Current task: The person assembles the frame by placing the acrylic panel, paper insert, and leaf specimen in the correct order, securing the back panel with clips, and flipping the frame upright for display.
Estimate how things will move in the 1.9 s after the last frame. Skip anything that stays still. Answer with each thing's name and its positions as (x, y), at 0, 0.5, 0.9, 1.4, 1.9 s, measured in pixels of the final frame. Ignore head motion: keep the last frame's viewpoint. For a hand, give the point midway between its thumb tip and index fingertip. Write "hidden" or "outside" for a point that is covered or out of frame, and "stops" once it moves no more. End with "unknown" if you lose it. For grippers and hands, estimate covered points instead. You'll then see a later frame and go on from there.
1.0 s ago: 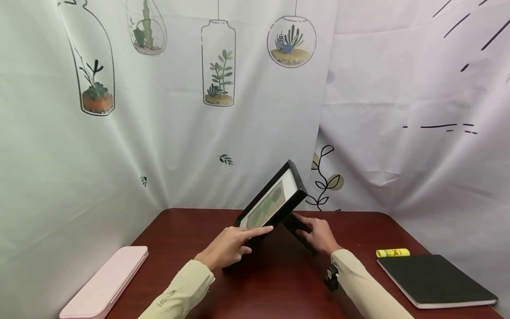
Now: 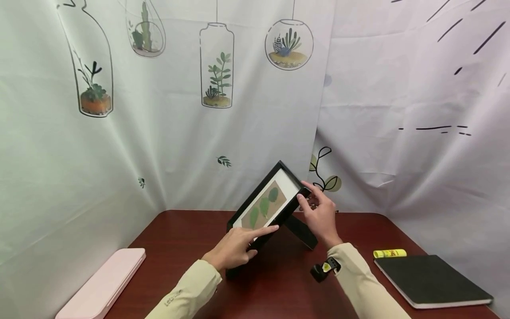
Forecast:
left hand: (261, 241) (260, 254) (271, 280) (288, 301) unknown
right hand: (296, 189) (300, 180) (302, 189) (296, 215) unknown

